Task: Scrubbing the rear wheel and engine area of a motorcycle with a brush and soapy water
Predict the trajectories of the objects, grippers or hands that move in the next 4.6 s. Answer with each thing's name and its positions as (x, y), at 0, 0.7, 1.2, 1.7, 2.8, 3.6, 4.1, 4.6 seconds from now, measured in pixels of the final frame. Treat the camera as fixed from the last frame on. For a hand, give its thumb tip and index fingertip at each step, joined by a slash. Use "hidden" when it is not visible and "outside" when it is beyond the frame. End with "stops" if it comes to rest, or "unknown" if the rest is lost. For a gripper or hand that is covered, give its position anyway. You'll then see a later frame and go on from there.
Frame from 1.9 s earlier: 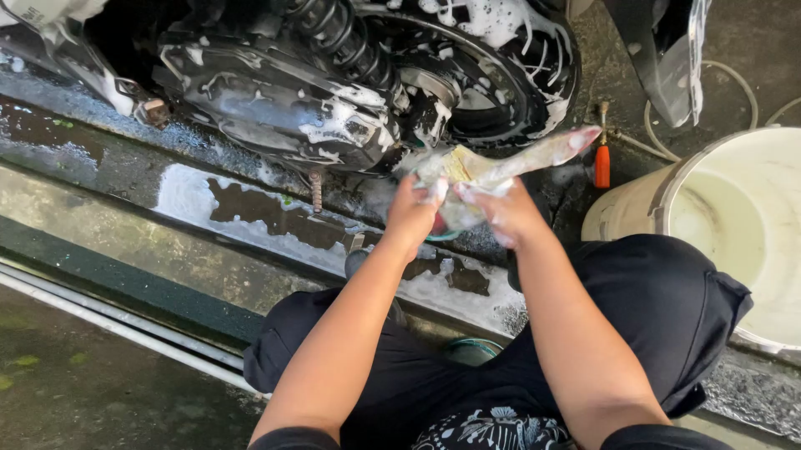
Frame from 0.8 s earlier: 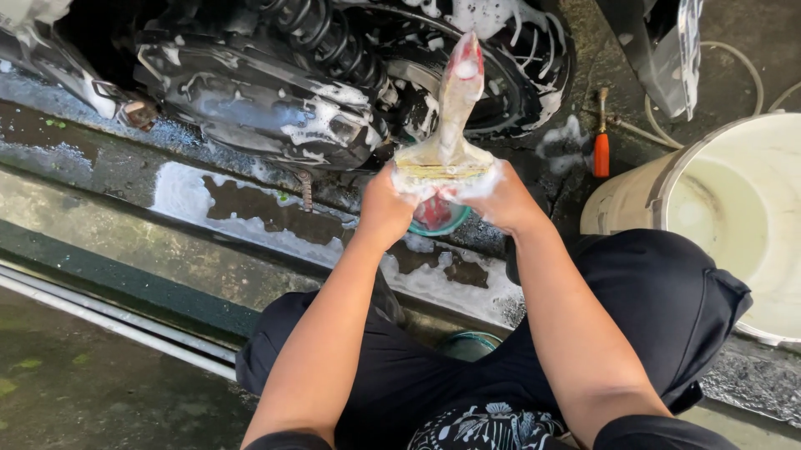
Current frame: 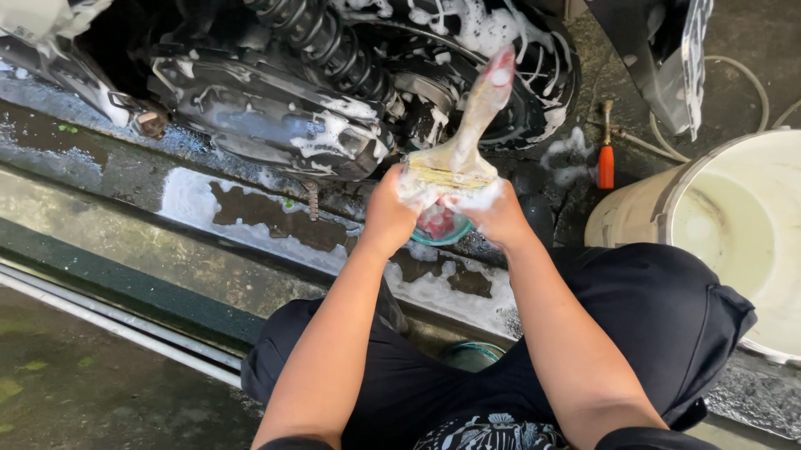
wooden-handled paintbrush: (464, 144) (493, 176) (446, 95) (464, 104) (459, 94) (440, 101) (470, 115) (456, 112)
motorcycle rear wheel: (478, 75) (478, 75) (478, 75) (478, 75) (473, 64) stops
left hand: (427, 200)/(415, 170) (434, 187)/(418, 175) (438, 188)/(428, 155) (413, 155)/(418, 130) (389, 140)/(384, 116) (394, 149)/(391, 129) (391, 143)/(389, 124) (381, 135)/(381, 119)
right hand: (441, 209)/(451, 186) (464, 196)/(463, 177) (429, 111)/(440, 94) (454, 116)/(456, 102) (474, 113)/(481, 116) (403, 89)/(436, 83) (471, 119)/(473, 95) (475, 104)/(474, 111)

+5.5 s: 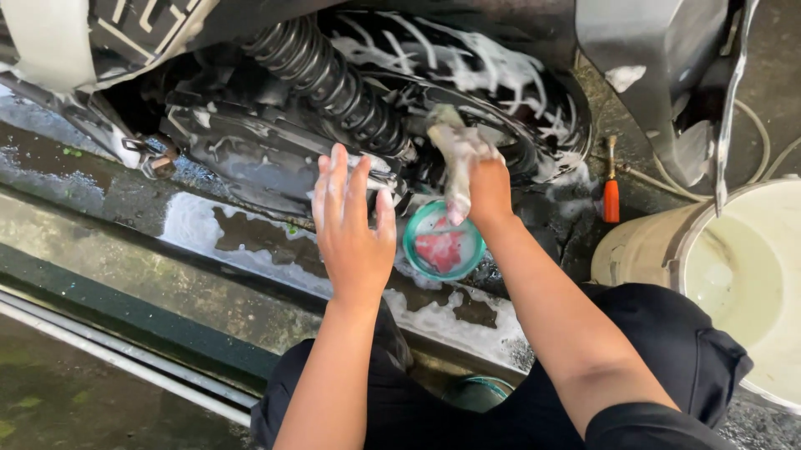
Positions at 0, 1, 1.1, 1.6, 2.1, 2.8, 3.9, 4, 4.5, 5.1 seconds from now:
wooden-handled paintbrush: (454, 157) (480, 151) (487, 150) (490, 151) (478, 157) (474, 155) (485, 156) (477, 172) (495, 154) (482, 153)
left hand: (383, 187)/(368, 158) (379, 191)/(364, 157) (380, 192)/(365, 155) (379, 195)/(363, 161) (384, 197)/(366, 161) (389, 197)/(368, 158) stops
right hand: (466, 158)/(470, 149) (490, 156)/(501, 148) (490, 154)/(502, 148) (482, 164)/(488, 171) (500, 157)/(500, 158) (464, 158)/(471, 145) (471, 166)/(476, 158) (462, 175)/(470, 165) (487, 163)/(497, 169) (480, 146)/(495, 142)

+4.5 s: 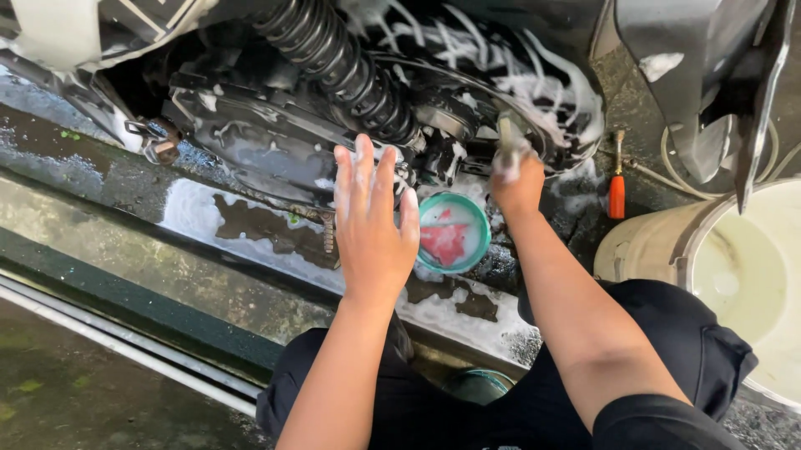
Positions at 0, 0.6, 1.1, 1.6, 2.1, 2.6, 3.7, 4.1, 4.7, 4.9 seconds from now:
wooden-handled paintbrush: (507, 146) (496, 145) (499, 138) (493, 152) (468, 166) (485, 194) (460, 233) (478, 222) (493, 208) (499, 200)
left hand: (407, 189)/(391, 149) (409, 190)/(394, 149) (396, 182)/(392, 149) (397, 175)/(395, 149) (390, 174)/(395, 152) (388, 170)/(393, 150) (398, 176)/(391, 148) stops
right hand: (499, 155)/(509, 162) (494, 138)/(509, 134) (487, 147)/(496, 143) (473, 144)/(489, 130) (450, 155)/(458, 142) (453, 205)/(455, 181) (444, 223)/(455, 207) (444, 208)/(462, 187) (472, 201)/(475, 194) (463, 192)/(466, 191)

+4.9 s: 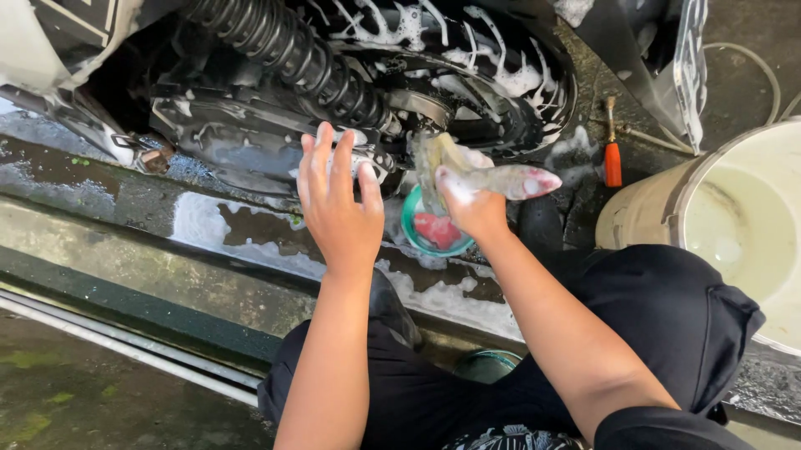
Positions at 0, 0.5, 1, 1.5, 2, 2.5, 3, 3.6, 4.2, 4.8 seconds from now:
wooden-handled paintbrush: (476, 179) (459, 177) (487, 176) (484, 172) (480, 184) (483, 177) (478, 193) (467, 191) (467, 185) (463, 200)
right hand: (438, 174)/(442, 173) (434, 190)/(440, 182) (462, 178)/(480, 200) (456, 177)/(458, 174) (449, 173)/(457, 156) (447, 176)/(459, 166) (449, 185)/(452, 155) (434, 183)/(453, 163) (436, 169)/(461, 153) (444, 196)/(447, 201)

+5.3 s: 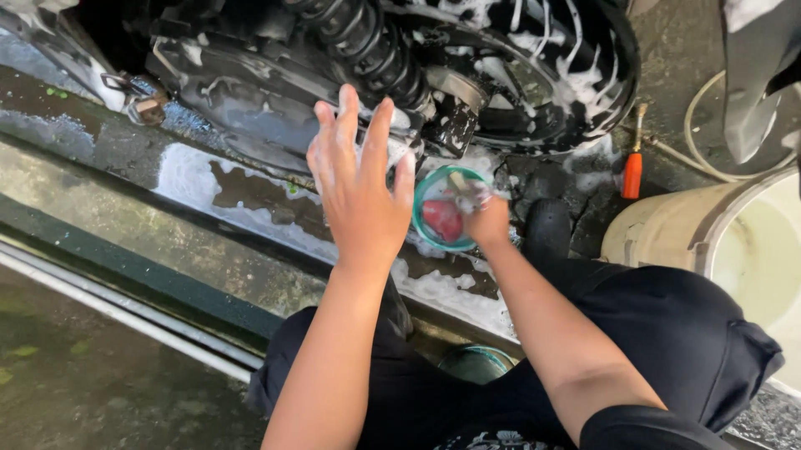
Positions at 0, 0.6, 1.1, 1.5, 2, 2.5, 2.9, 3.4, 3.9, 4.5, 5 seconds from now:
wooden-handled paintbrush: (466, 195) (458, 198) (503, 193) (545, 174) (535, 176) (539, 180) (531, 178) (523, 184) (527, 181) (520, 181) (545, 168)
left hand: (406, 151)/(391, 103) (403, 149)/(386, 102) (409, 160)/(396, 114) (412, 174)/(401, 133) (416, 170)/(405, 127) (494, 196)/(504, 164) (455, 204)/(469, 152) (476, 205)/(471, 173) (421, 137)/(426, 110) (417, 136)/(413, 96) (425, 131)/(415, 92)
right hand: (459, 194)/(470, 189) (466, 210)/(471, 207) (491, 186)/(495, 191) (525, 166)/(530, 164) (518, 173)/(527, 176) (501, 162)/(515, 157) (495, 166)/(515, 151) (487, 179)/(488, 166) (497, 167)/(492, 170) (500, 160)/(503, 161) (539, 150)/(533, 149)

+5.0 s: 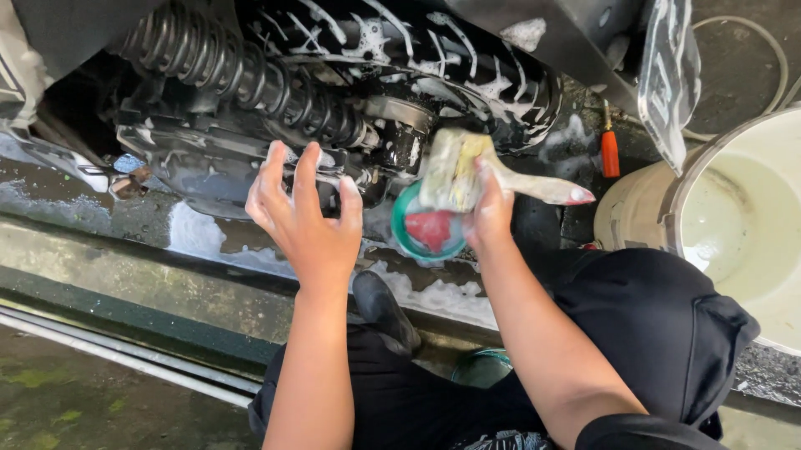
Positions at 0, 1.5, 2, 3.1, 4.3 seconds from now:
wooden-handled paintbrush: (491, 176) (458, 133) (432, 146) (425, 142) (469, 142)
left hand: (344, 174)/(319, 147) (335, 183)/(308, 153) (335, 185)/(304, 155) (331, 191)/(304, 155) (331, 191)/(304, 156)
right hand: (478, 161)/(477, 160) (422, 143)/(448, 158) (418, 135)/(410, 114) (438, 133)/(425, 86) (463, 153)/(462, 116)

